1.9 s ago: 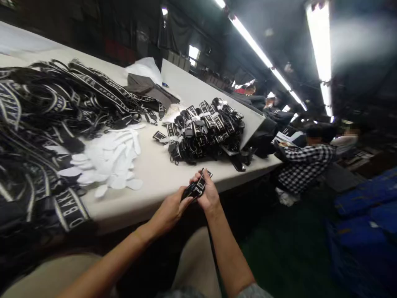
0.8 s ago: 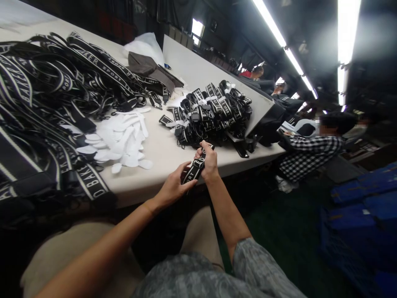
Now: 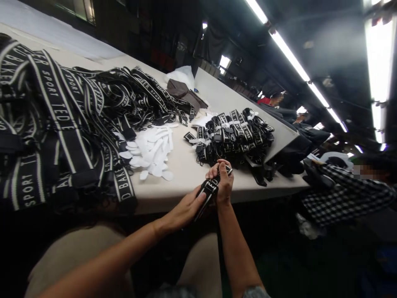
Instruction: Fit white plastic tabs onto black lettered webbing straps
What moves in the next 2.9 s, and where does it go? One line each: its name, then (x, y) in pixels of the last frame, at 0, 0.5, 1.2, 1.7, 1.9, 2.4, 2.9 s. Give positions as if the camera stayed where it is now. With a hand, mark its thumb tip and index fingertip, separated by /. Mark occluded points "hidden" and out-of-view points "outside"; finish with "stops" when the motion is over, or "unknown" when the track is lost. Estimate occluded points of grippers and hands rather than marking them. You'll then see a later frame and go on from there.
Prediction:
black lettered webbing strap: (210, 188) (198, 183) (197, 178) (191, 169) (195, 175) (201, 184) (196, 188)
white plastic tab: hidden hidden (158, 158) (185, 156) (188, 165) (195, 177) (199, 204)
left hand: (208, 193)/(211, 189) (198, 187)/(199, 188) (191, 184)/(200, 174) (188, 174)/(186, 167) (194, 181)/(195, 174) (200, 188)/(198, 185) (197, 192)/(192, 192)
right hand: (222, 163)/(220, 164) (210, 156)/(207, 158) (161, 163)/(152, 160) (189, 168)/(193, 174) (195, 179)/(200, 186) (200, 198)/(200, 203) (201, 198)/(198, 198)

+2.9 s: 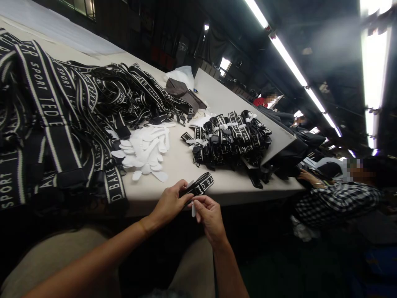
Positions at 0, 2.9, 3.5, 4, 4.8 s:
black lettered webbing strap: (191, 190) (184, 186) (182, 181) (203, 180) (236, 126)
white plastic tab: (193, 207) (183, 178) (181, 178) (200, 180) hidden
left hand: (192, 194)/(187, 194) (187, 174)/(181, 178) (178, 171)/(174, 174) (191, 175)/(185, 177) (180, 180)/(178, 182)
right hand: (196, 201)/(193, 201) (184, 180)/(186, 178) (187, 176)/(187, 187) (210, 175)/(202, 177) (229, 125)/(228, 125)

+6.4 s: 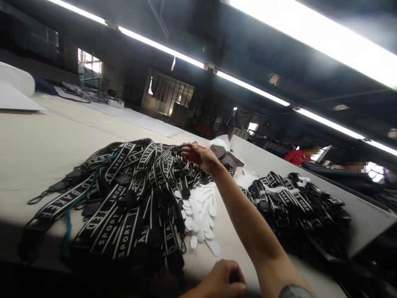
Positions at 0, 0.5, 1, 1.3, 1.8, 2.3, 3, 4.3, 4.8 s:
black lettered webbing strap: (178, 170) (173, 183) (293, 86) hidden outside outside outside (222, 290) outside
left hand: (243, 293)/(243, 289) (245, 295)/(241, 290) (232, 246)/(229, 244) (267, 280)/(263, 249) outside outside/(267, 285) outside/(274, 284) unknown
right hand: (191, 148)/(185, 148) (160, 175)/(165, 176) (332, 29)/(319, 52) unknown

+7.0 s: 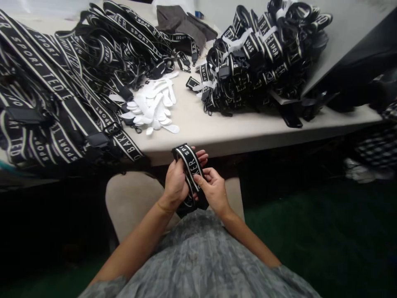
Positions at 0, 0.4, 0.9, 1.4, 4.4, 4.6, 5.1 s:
black lettered webbing strap: (191, 172) (199, 167) (206, 164) (200, 139) hidden (185, 128) (182, 126)
left hand: (186, 153)/(192, 150) (204, 154)/(211, 152) (203, 140)/(209, 133) (206, 140)/(211, 139) unknown
right hand: (194, 176)/(198, 176) (193, 181)/(189, 181) (202, 179)/(200, 177) (201, 166)/(204, 151) (204, 149)/(204, 150) (212, 149)/(210, 149) (216, 149)/(213, 143)

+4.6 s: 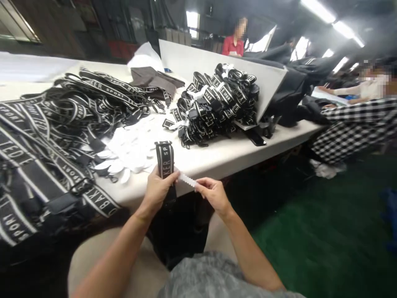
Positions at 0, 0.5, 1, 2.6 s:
white plastic tab: (187, 180) (187, 179) (181, 181) (198, 186)
right hand: (195, 185)/(194, 184) (199, 184)/(196, 177) (185, 187)/(182, 187) (196, 183)/(199, 177)

